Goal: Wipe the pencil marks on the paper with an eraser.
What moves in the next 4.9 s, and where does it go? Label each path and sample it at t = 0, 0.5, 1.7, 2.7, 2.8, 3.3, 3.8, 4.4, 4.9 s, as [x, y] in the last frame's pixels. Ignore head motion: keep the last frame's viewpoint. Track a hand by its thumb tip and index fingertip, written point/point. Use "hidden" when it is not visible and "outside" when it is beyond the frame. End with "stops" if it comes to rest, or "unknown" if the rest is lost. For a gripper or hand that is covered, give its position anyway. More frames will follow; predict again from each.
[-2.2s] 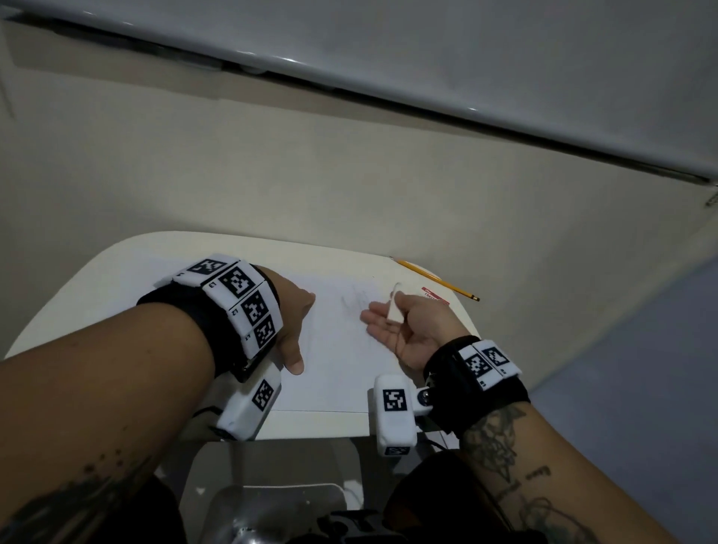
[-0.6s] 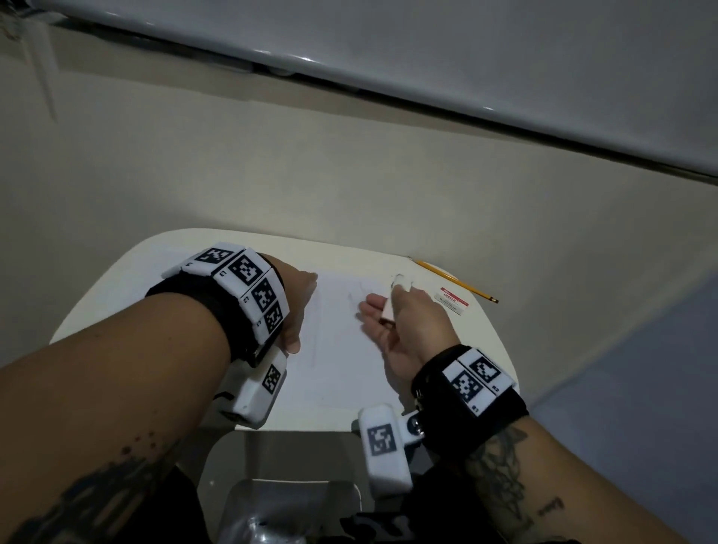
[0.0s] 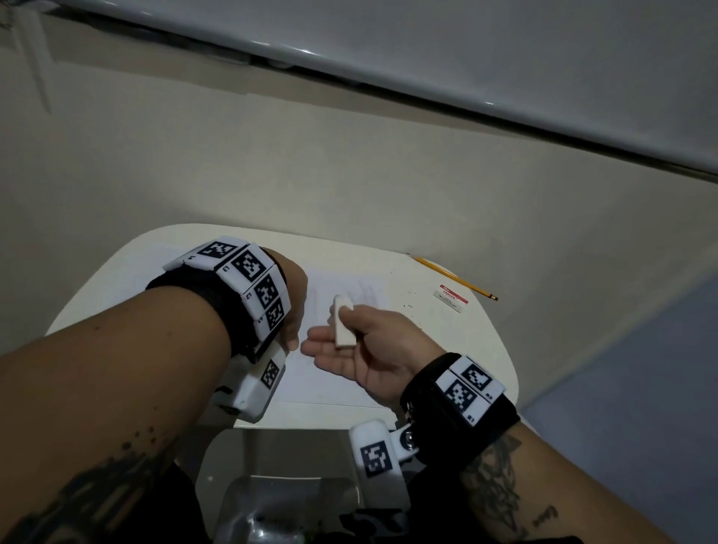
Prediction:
white eraser: [343, 322] [405, 306] [349, 279] [348, 283] [350, 276] [353, 289] [354, 307] [355, 283] [353, 286]
right hand: [343, 310]/[329, 316] [404, 296]/[387, 302] [342, 280]/[353, 283] [343, 282]/[354, 282] [341, 275]/[353, 277] [345, 290]/[355, 291] [348, 311]/[354, 307] [346, 282]/[356, 283] [345, 287]/[355, 287]

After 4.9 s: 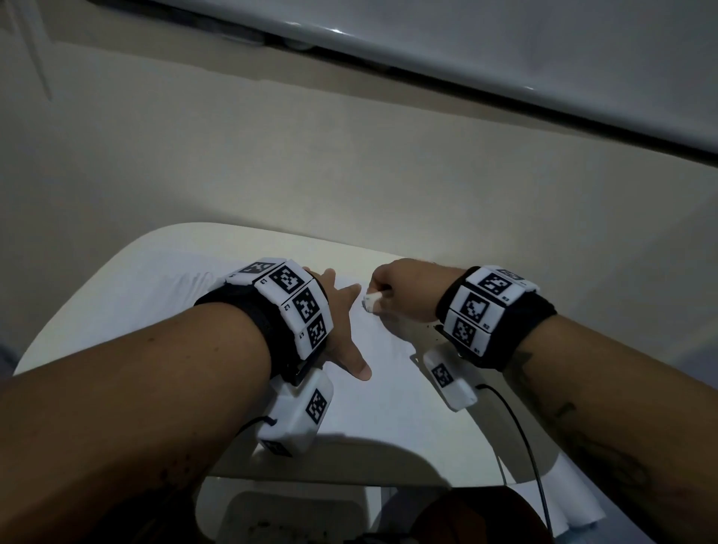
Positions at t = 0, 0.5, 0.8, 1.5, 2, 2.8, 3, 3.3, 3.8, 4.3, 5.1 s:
white eraser: [371, 302] [380, 323] [377, 308] [379, 303] [400, 284] [372, 309] [378, 323] [390, 288] [377, 309] [373, 285] [371, 284]
white paper sheet with pencil marks: [342, 388] [342, 388] [342, 388] [342, 388] [334, 392] [334, 388] [330, 385] [330, 378] [332, 384] stops
left hand: [367, 376]/[356, 283] [367, 376]/[354, 285] [368, 377]/[355, 286] [368, 377]/[356, 283] [361, 388]/[352, 289] [365, 377]/[357, 289] [364, 366]/[357, 287] [363, 356]/[357, 292] [360, 370]/[356, 291] stops
right hand: [362, 303]/[373, 303] [371, 327]/[380, 323] [368, 311]/[379, 310] [371, 305]/[376, 301] [390, 283]/[398, 279] [365, 311]/[368, 306] [370, 326]/[372, 319] [388, 286]/[385, 281] [377, 311]/[379, 306] [366, 285]/[374, 282] [369, 287]/[372, 282]

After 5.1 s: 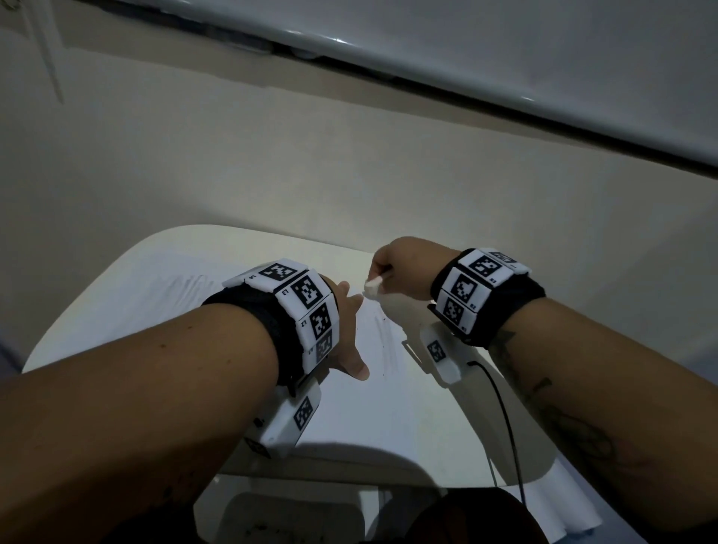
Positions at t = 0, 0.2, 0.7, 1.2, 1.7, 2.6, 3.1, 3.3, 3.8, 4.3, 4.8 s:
white eraser: [372, 287] [375, 296] [390, 308] [393, 297] [389, 323] [385, 327] [383, 302] [381, 320] [382, 335] [394, 340] [394, 333]
left hand: [363, 370]/[359, 291] [363, 371]/[359, 291] [364, 371]/[358, 290] [366, 374]/[358, 292] [371, 381]/[362, 303] [373, 379]/[369, 288] [371, 382]/[366, 296] [373, 379]/[370, 290] [374, 382]/[367, 291] [374, 383]/[367, 288] [375, 383]/[378, 292]
right hand: [370, 291]/[373, 286] [374, 301]/[372, 294] [392, 314]/[389, 306] [395, 301]/[392, 294] [390, 329]/[384, 320] [376, 330]/[383, 325] [373, 307]/[381, 304] [381, 329]/[377, 319] [384, 348]/[380, 337] [388, 345]/[390, 338] [392, 343]/[391, 334]

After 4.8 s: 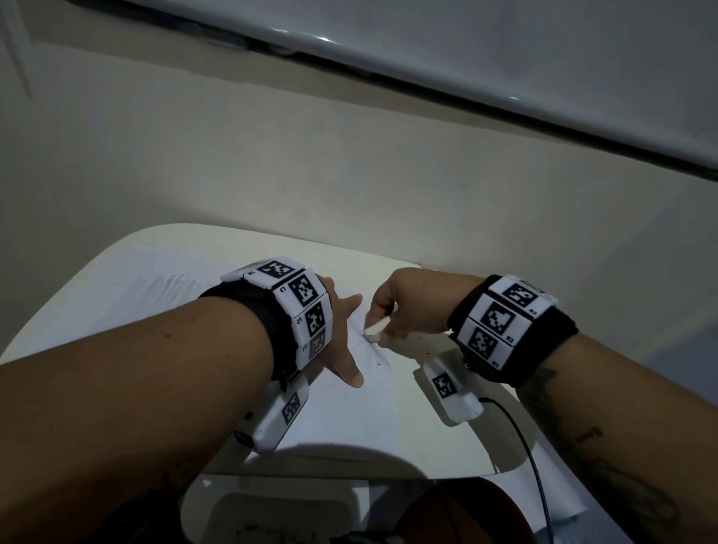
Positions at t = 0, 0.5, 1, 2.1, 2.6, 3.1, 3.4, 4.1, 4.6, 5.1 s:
white eraser: [376, 329] [372, 319] [383, 298] [374, 317] [379, 336] [384, 355] [381, 351] [379, 328] [372, 337] [370, 347]
left hand: [357, 379]/[360, 289] [357, 382]/[359, 289] [362, 369]/[352, 331] [355, 377]/[360, 297] [358, 375]/[361, 292] [358, 380]/[365, 294] [358, 383]/[364, 295] [355, 388]/[362, 294] [354, 389]/[366, 301] [354, 398]/[367, 303]
right hand: [374, 339]/[373, 329] [371, 324]/[373, 319] [375, 301]/[384, 298] [369, 323]/[374, 318] [382, 345]/[381, 339] [382, 362]/[381, 355] [379, 361]/[380, 355] [368, 333]/[382, 332] [368, 341]/[374, 337] [366, 357]/[368, 348]

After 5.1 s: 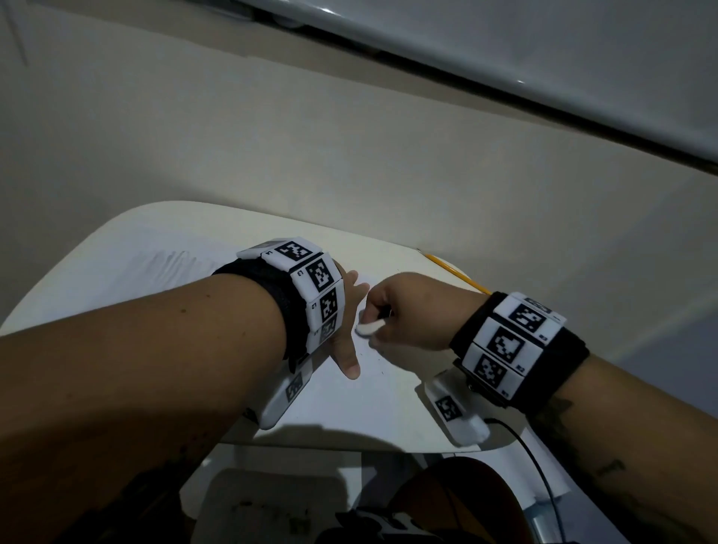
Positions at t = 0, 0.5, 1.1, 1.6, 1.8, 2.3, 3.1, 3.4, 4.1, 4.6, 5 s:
white eraser: [369, 328] [372, 338] [378, 352] [380, 334] [383, 351] [390, 348] [405, 313] [344, 308] [382, 280] [390, 263] [410, 274]
left hand: [352, 377]/[366, 286] [347, 372]/[369, 283] [347, 372]/[366, 278] [347, 374]/[363, 278] [347, 372]/[363, 278] [345, 372]/[363, 277] [291, 375]/[291, 303] [290, 376]/[295, 297] [283, 386]/[272, 330] [281, 387]/[288, 308] [284, 384]/[288, 308]
right hand: [365, 337]/[367, 328] [370, 349]/[367, 337] [373, 364]/[372, 355] [370, 346]/[375, 338] [383, 365]/[382, 353] [384, 356]/[385, 349] [404, 298]/[391, 296] [346, 293]/[328, 295] [386, 267]/[373, 264] [385, 258]/[371, 254] [409, 269]/[389, 264]

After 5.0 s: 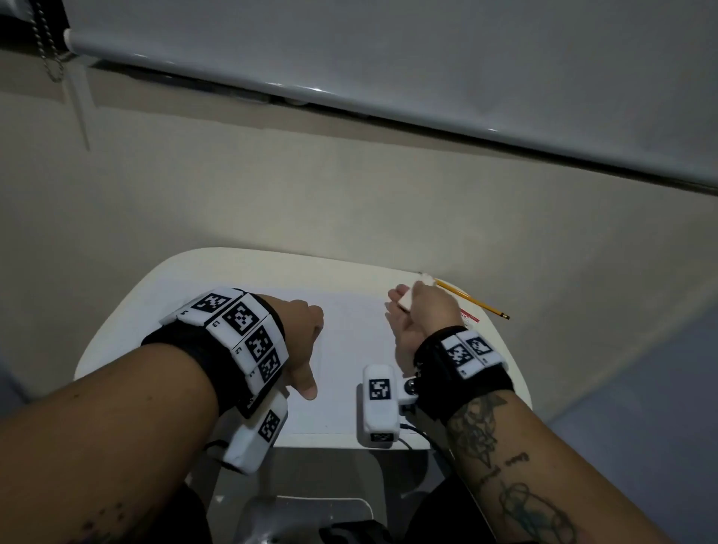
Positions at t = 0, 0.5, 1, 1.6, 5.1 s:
white eraser: [413, 294] [423, 306] [435, 318] [377, 357] hidden
left hand: [312, 398]/[309, 332] [333, 374]/[320, 335] [333, 400]/[330, 330] [298, 399]/[302, 334] unknown
right hand: [412, 289]/[394, 287] [425, 306]/[426, 316] [436, 300]/[431, 324] [340, 347]/[336, 375] [353, 301]/[372, 303]

